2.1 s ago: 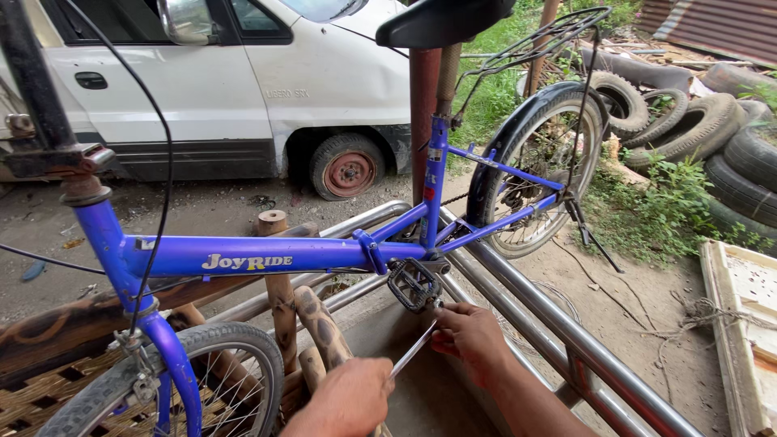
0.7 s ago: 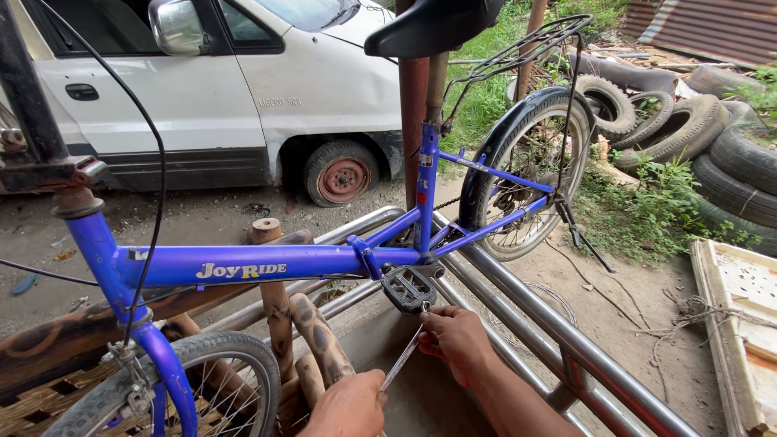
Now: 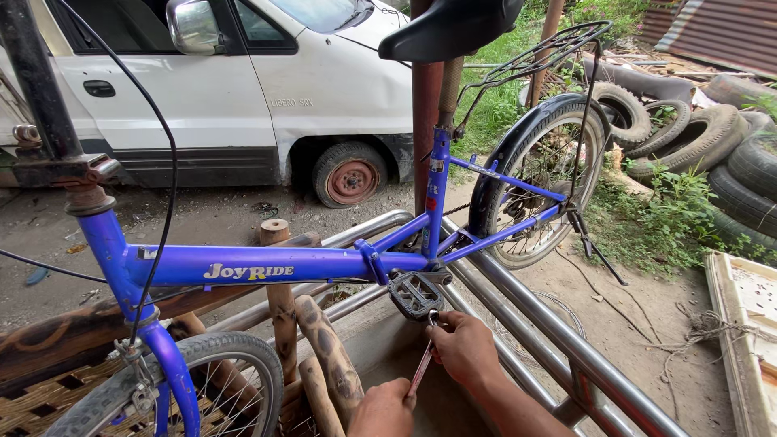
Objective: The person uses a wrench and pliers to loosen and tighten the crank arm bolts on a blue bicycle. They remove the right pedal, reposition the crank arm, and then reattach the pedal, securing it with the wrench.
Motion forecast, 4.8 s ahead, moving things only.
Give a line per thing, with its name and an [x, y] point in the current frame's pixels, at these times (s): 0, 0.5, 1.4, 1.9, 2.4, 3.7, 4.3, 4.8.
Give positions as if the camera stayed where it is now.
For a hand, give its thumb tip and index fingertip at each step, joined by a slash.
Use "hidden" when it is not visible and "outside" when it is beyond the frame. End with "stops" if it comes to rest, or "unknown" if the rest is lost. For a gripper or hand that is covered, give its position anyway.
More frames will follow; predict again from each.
silver L-shaped socket wrench: [420, 370] [430, 366] [421, 375] [419, 371] [399, 366] [433, 369] [440, 371] [405, 351]
left hand: [411, 395]/[408, 396] [426, 385]/[424, 391] [411, 400]/[408, 402] [408, 401]/[411, 408] [371, 399]/[370, 398] [430, 385]/[428, 394] [443, 381]/[439, 388] [385, 370]/[375, 378]

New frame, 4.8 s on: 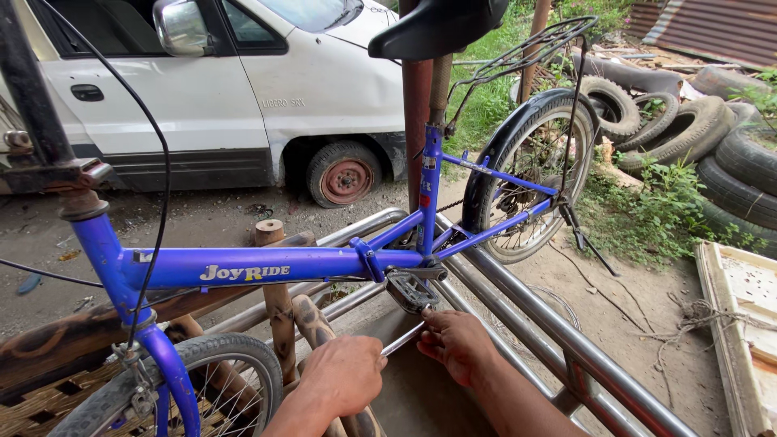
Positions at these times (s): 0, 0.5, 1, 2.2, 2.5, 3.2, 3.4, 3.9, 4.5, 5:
silver L-shaped socket wrench: [398, 344] [417, 360] [435, 361] [422, 363] [430, 359] [432, 360] [426, 361] [401, 350] [417, 363] [425, 362]
left hand: [379, 362]/[370, 371] [408, 384]/[404, 386] [440, 370]/[438, 377] [413, 383]/[411, 390] [426, 377]/[426, 383] [430, 376]/[429, 388] [424, 380]/[413, 391] [378, 369]/[373, 379] [405, 386]/[403, 389] [422, 382]/[419, 384]

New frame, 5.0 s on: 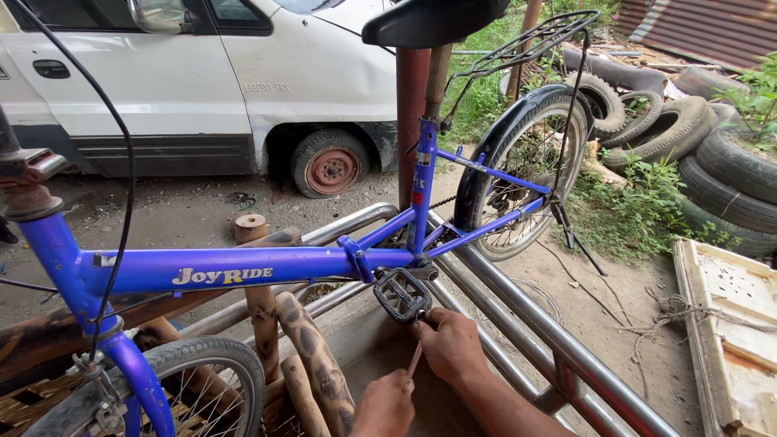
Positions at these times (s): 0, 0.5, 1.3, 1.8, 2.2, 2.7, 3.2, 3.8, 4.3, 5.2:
silver L-shaped socket wrench: [414, 362] [393, 357] [418, 355] [399, 349] [404, 371] [413, 363] [426, 367] [396, 357] [402, 361] [428, 363]
left hand: [410, 382]/[407, 383] [370, 384]/[364, 387] [415, 371]/[411, 383] [374, 374]/[368, 379] [387, 403]/[384, 405] [404, 388]/[400, 392] [430, 378]/[428, 383] [377, 386]/[369, 395] [379, 394]/[377, 395] [429, 380]/[427, 382]
right hand: [416, 322]/[419, 321] [420, 313]/[424, 324] [420, 315]/[424, 318] [426, 307]/[426, 320] [423, 320]/[419, 325] [417, 320]/[420, 326] [419, 319]/[427, 325] [421, 312]/[421, 324] [426, 309]/[423, 321] [422, 321]/[428, 319]

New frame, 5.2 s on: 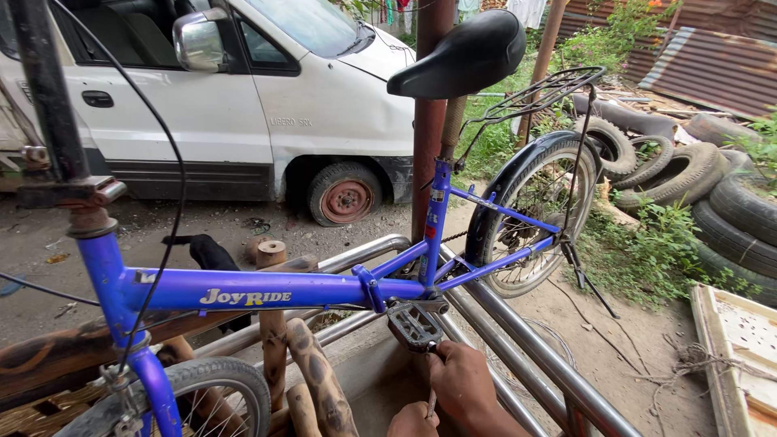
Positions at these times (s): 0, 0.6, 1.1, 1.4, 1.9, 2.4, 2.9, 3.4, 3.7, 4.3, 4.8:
silver L-shaped socket wrench: [432, 399] [435, 403] [403, 388] [420, 399] [438, 394] [420, 400] [419, 409] [434, 398] [440, 407] [411, 390] [434, 402]
left hand: [432, 418]/[430, 419] [443, 422]/[437, 424] [383, 415]/[373, 420] [401, 433]/[402, 427] [440, 410]/[437, 417] [413, 427]/[406, 431] outside [431, 422]/[429, 428] [444, 413]/[441, 413] [387, 422]/[373, 436] [427, 434]/outside

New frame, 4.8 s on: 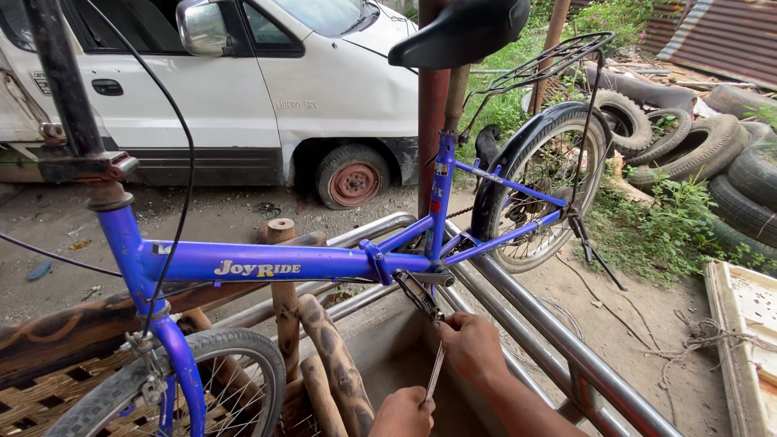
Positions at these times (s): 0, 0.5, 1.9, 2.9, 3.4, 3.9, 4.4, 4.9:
silver L-shaped socket wrench: [435, 374] [444, 373] [433, 367] [426, 349] [434, 354] [425, 342] [434, 349] [403, 359]
black bicycle pedal: [419, 295] [421, 300] [421, 301] [428, 285] [428, 290] [429, 282] [429, 291] [437, 280]
left hand: [428, 403]/[425, 411] [441, 390]/[444, 398] [434, 380]/[426, 396] [411, 376]/[403, 382] [420, 358]/[418, 387] [414, 341]/[405, 372] [426, 361]/[418, 385] [384, 379]/[381, 379]
right hand: [438, 323]/[443, 327] [439, 328]/[446, 332] [437, 329]/[441, 323] [440, 301]/[441, 314] [427, 278]/[431, 290] [430, 273]/[442, 279] [445, 276]/[428, 287] [433, 340]/[425, 344]

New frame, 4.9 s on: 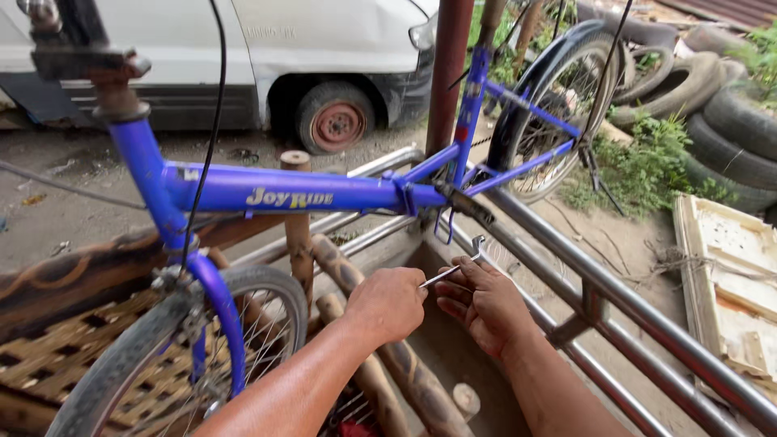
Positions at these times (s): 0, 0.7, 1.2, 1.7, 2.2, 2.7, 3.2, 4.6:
silver L-shaped socket wrench: [437, 278] [319, 429] outside outside outside outside outside hidden
adjustable wrench with black and yellow handle: hidden hidden outside [280, 434] [293, 428] outside [320, 376] [415, 196]
left hand: [422, 296]/[416, 297] outside outside outside/[274, 434] outside/[261, 435] outside/[260, 434] [318, 381]/[302, 363] [393, 231]/[386, 210]
right hand: [466, 258]/[456, 264] [348, 412]/[355, 405] outside [301, 411]/[307, 388] [314, 433]/[320, 415] outside/[349, 431] [391, 415]/[410, 396] [470, 220]/[497, 189]

